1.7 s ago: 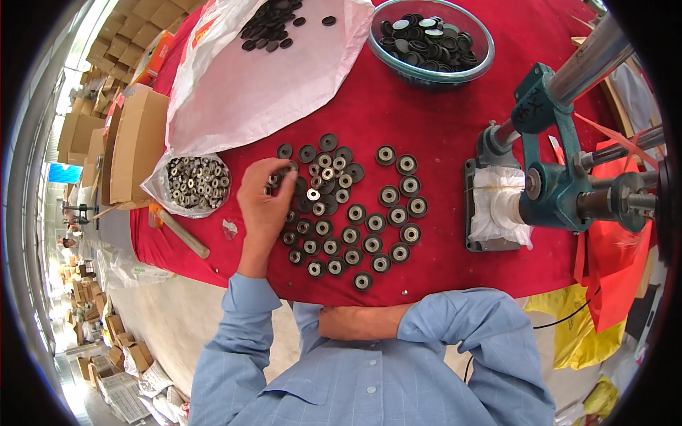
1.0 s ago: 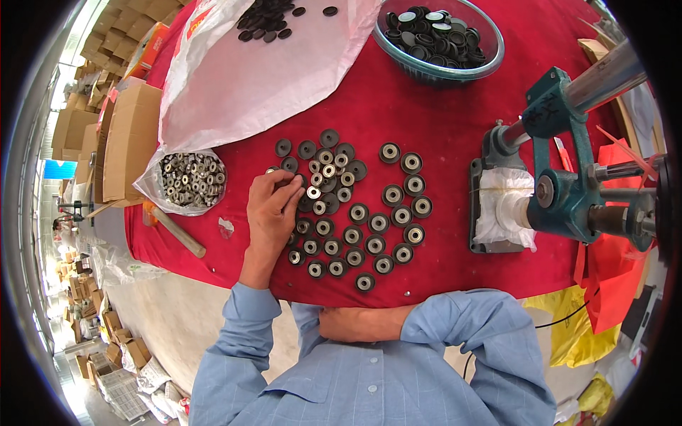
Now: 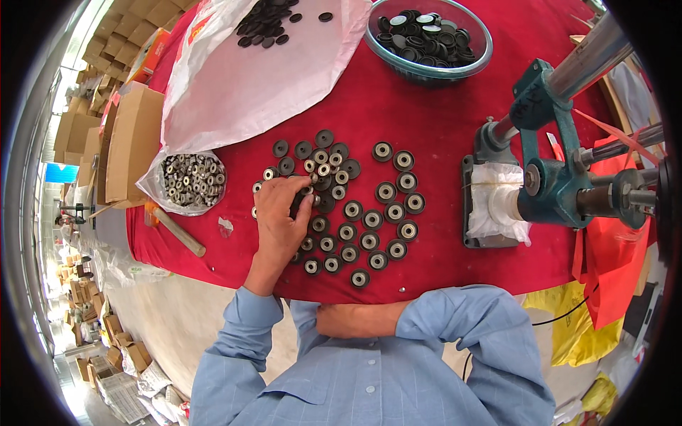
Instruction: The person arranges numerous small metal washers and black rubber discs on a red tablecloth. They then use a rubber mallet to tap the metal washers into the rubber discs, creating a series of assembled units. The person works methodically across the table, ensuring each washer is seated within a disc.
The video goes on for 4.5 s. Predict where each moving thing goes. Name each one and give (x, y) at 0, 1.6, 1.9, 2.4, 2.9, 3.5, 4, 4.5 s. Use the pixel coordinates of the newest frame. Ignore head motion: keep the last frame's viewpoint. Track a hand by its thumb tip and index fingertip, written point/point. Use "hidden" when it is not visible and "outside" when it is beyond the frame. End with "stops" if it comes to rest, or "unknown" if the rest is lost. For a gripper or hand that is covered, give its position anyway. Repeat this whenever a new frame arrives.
small metal washer: (307, 191) (299, 202) stops
left hand: (308, 200)/(307, 182) (289, 229)/(303, 206) (291, 237)/(305, 211) (298, 232)/(303, 211) (318, 207)/(315, 196) (324, 224)/(327, 203) (326, 234)/(329, 209) (314, 187)/(310, 175)

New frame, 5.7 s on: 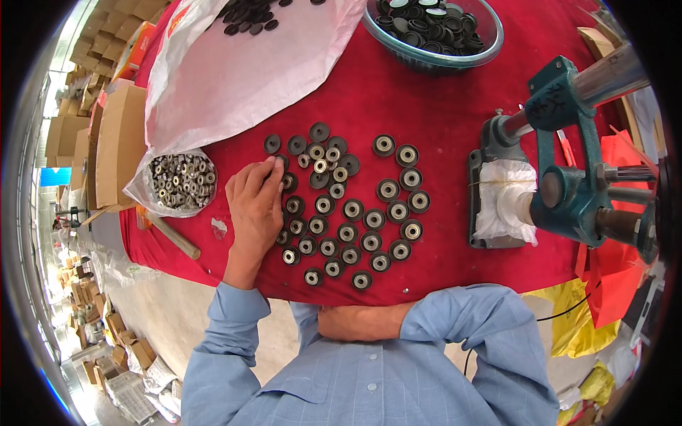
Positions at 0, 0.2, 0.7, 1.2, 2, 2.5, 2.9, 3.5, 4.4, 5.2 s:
small metal washer: (304, 160) (304, 160) (304, 160) (305, 160) (295, 145) (295, 145) (294, 142) (294, 147) hidden (284, 143)
left hand: (277, 187)/(281, 163) (272, 191)/(280, 162) (269, 187)/(280, 162) (303, 172)/(302, 157) (291, 157)/(295, 144) (297, 155)/(297, 145) (294, 152)/(294, 143) (292, 164)/(296, 152) (308, 163)/(312, 150) (333, 163)/(329, 148)

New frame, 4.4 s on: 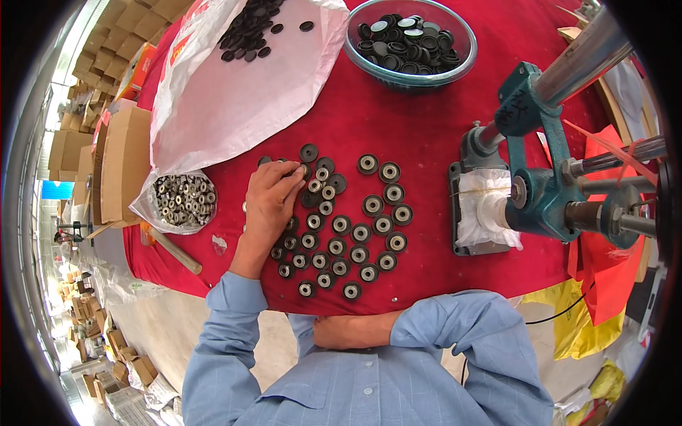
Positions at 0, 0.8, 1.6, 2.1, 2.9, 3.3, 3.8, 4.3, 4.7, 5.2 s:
small metal washer: (322, 174) (323, 174) (310, 152) stops
left hand: (300, 183)/(303, 171) (322, 182)/(318, 168) (308, 156)/(308, 149) (306, 166)/(311, 151) (269, 176)/(264, 163) (254, 169)/(253, 158) (261, 178)/(263, 164) (265, 177)/(265, 160) (253, 257)/(244, 244) (265, 268)/(262, 261)
right hand: (323, 341)/(325, 327) (322, 339)/(324, 327) (321, 340)/(323, 328) (324, 338)/(322, 327) (326, 335)/(327, 326) (325, 338)/(327, 330) (328, 336)/(331, 329) (297, 322)/(284, 313) (342, 212)/(330, 198) (350, 173)/(341, 158)

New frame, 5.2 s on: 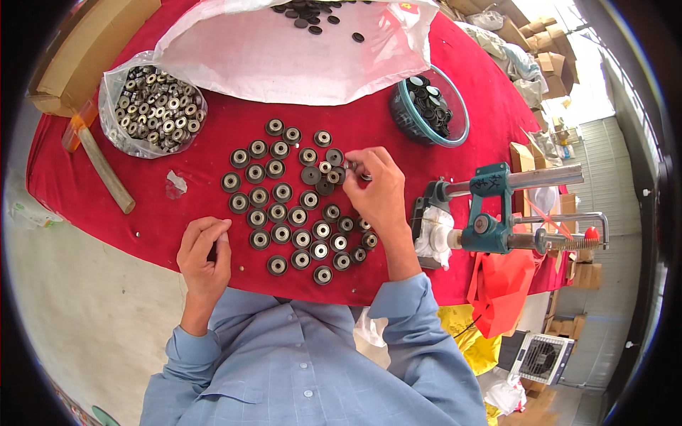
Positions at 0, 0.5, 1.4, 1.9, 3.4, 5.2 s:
left hand: (221, 234)/(227, 223) (224, 238)/(230, 226) (225, 237)/(230, 225) (224, 239)/(229, 226) (223, 237)/(230, 228) (189, 158)/(191, 145)
right hand: (350, 173)/(351, 158) (339, 161)/(337, 150) (336, 183)/(338, 170) (343, 184)/(341, 174) (333, 177)/(322, 160) (328, 198)/(313, 174)

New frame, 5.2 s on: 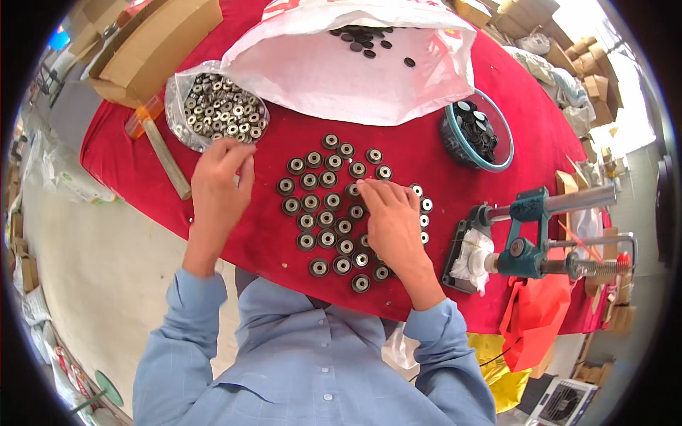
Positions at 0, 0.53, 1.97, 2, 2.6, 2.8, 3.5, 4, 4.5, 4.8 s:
cluster of black rubber discs with washers: (347, 213) (347, 213) (347, 213) (347, 213) (352, 219) (349, 219) (358, 222) (349, 215) stops
left hand: (248, 161)/(251, 149) (248, 139)/(250, 125) (353, 213)/(365, 198) (352, 211)/(365, 196) (329, 176)/(325, 137) (340, 170)/(341, 134) (318, 269)/(301, 187) (341, 276)/(326, 198) (310, 279)/(280, 207) (306, 273)/(280, 209)
right hand: (374, 212)/(362, 188) (422, 279)/(426, 261) (409, 271)/(434, 245) (410, 265)/(437, 238) (407, 193)/(414, 169) (383, 171)/(386, 144) (374, 290)/(430, 231) (344, 277)/(399, 220) (371, 293)/(416, 254) (369, 287)/(411, 252)

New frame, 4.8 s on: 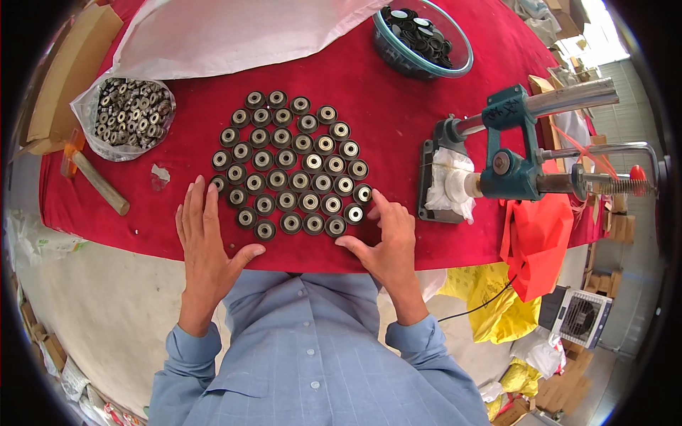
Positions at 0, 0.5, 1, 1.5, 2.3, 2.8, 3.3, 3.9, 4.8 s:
orange rubber mallet with wooden handle: (93, 177) (96, 173) (76, 216) (387, 231) (418, 183) (374, 137) (377, 139) (394, 151) (382, 189)
left hand: (262, 245)/(211, 185) (115, 178)/(91, 179) (104, 234)/(92, 207) (356, 273)/(357, 240) (272, 200)/(246, 140) (280, 215)/(260, 154) (285, 218)/(265, 156) (287, 221)/(263, 155) unknown
right hand: (337, 242)/(374, 191) (348, 237)/(376, 190) (379, 218)/(388, 194) (348, 279)/(366, 221) (411, 207)/(431, 165) (387, 177)/(391, 130) (392, 167)/(393, 122) (410, 189)/(414, 140) (396, 219)/(399, 173)

